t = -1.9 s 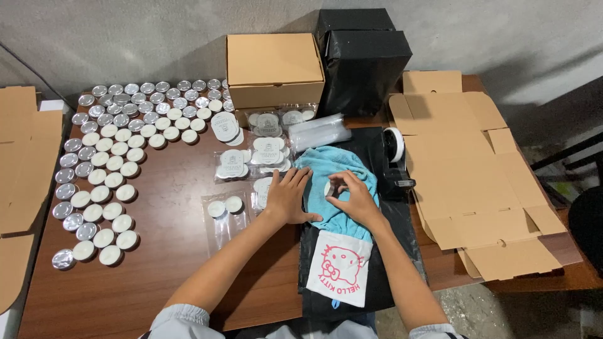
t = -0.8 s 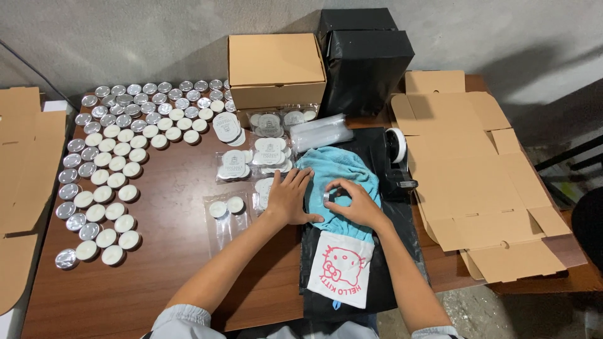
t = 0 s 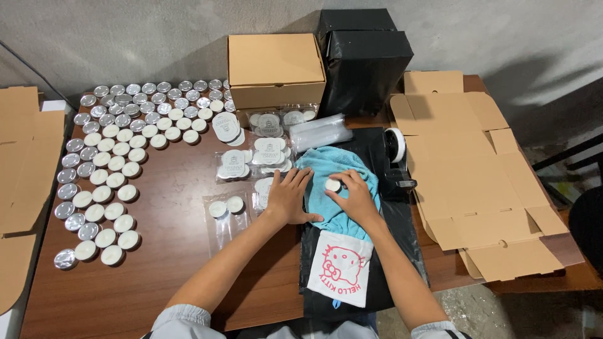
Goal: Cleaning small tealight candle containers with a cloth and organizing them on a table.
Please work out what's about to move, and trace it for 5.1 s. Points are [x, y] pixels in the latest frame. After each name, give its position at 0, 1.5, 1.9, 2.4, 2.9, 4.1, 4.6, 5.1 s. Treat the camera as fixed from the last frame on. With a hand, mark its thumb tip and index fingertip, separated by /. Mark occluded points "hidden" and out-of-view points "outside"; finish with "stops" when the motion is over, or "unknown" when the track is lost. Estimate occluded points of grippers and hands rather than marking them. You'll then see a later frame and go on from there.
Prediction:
white tealight candle in metal cup: [333, 185] [328, 196] [329, 194] [329, 184] [331, 190] [329, 191] [333, 185] [326, 195]

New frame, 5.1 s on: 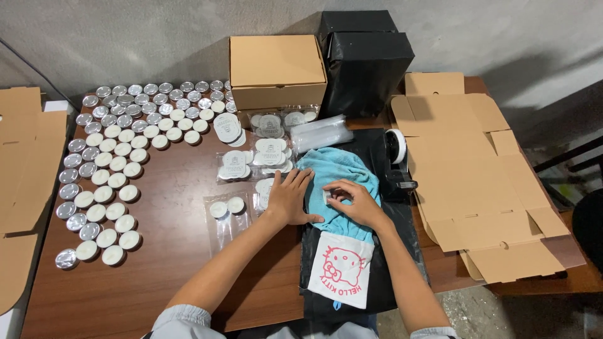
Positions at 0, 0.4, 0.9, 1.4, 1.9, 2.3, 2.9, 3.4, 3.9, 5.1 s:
right hand: [329, 199]/[322, 187] [328, 197]/[326, 182] [324, 202]/[325, 186] [322, 210]/[323, 192] [327, 204]/[327, 190] [331, 206]/[331, 186] [320, 199]/[321, 186] [327, 198]/[325, 184] [325, 198]/[327, 182] [325, 206]/[323, 189]

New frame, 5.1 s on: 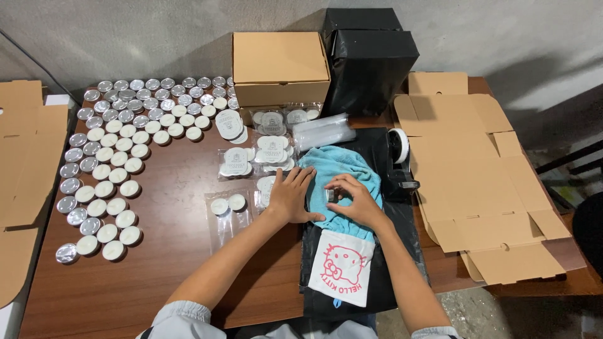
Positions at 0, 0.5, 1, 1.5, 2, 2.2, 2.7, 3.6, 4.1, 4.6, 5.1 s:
right hand: [327, 205]/[325, 187] [331, 196]/[335, 179] [326, 198]/[323, 185] [327, 205]/[326, 187] [319, 202]/[323, 186] [321, 198]/[323, 186] [326, 197]/[324, 189] [322, 203]/[320, 188] [332, 204]/[333, 181] [332, 200]/[325, 186] [328, 199]/[328, 182]

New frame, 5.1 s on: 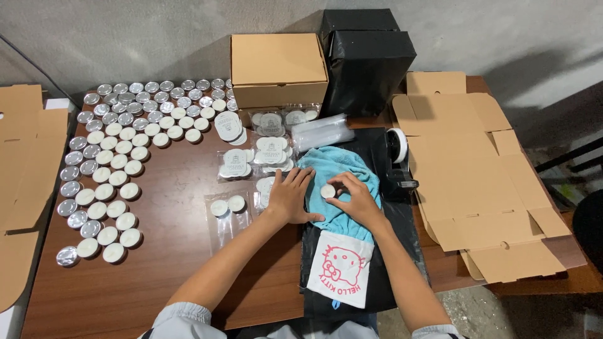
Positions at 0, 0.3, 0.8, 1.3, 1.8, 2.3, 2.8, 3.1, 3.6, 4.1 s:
white tealight candle in metal cup: [328, 191] [324, 196] [325, 197] [328, 195] [331, 189] [333, 184] [301, 213] [243, 265] [241, 239] [238, 221]
left hand: [325, 219]/[312, 173] [324, 220]/[312, 175] [325, 220]/[312, 174] [324, 219]/[313, 174] [324, 220]/[312, 174] [265, 248]/[258, 211] [228, 250]/[226, 248] [223, 250]/[222, 240] stops
right hand: [327, 199]/[327, 182] [321, 204]/[324, 189] [326, 204]/[325, 186] [324, 203]/[321, 188] [325, 195]/[329, 177] [325, 192]/[331, 180] [293, 231]/[293, 212] [236, 285]/[231, 263] [238, 253]/[237, 239] [234, 259]/[229, 232]

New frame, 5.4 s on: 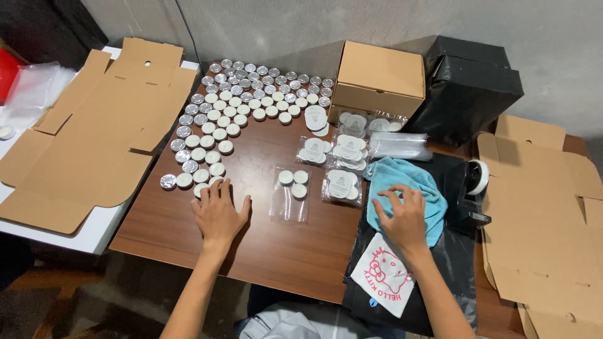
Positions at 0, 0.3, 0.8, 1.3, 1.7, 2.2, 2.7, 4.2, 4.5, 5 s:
white tealight candle in metal cup: [216, 183] [219, 182] [246, 188] [341, 190] [389, 201] [390, 197] [399, 190] [392, 198] [391, 200] [402, 192]
left hand: [247, 196]/[228, 181] [247, 198]/[228, 180] [253, 195]/[244, 182] [342, 199]/[345, 179] [389, 215]/[395, 183] [388, 223]/[390, 173] stops
right hand: [374, 199]/[380, 195] [387, 197]/[393, 196] [401, 199]/[406, 197] [407, 201]/[410, 194] [406, 200]/[412, 193] [387, 201]/[392, 192] [396, 194]/[402, 187] [388, 203]/[394, 195] [387, 206]/[394, 197] [397, 197]/[405, 189]

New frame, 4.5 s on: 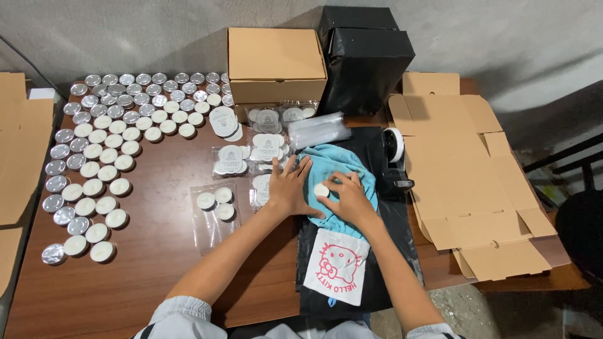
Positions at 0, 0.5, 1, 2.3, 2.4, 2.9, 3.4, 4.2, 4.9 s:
white tealight candle in metal cup: [321, 190] [330, 179] [325, 190] [330, 184] [329, 185] [329, 189] [327, 193] [330, 193] [330, 186]
right hand: [318, 198]/[324, 186] [325, 187]/[331, 176] [324, 198]/[326, 186] [326, 190]/[329, 175] [324, 192]/[328, 177] [324, 199]/[327, 190] [322, 198]/[319, 189] [327, 203]/[328, 180] [331, 196]/[331, 179]

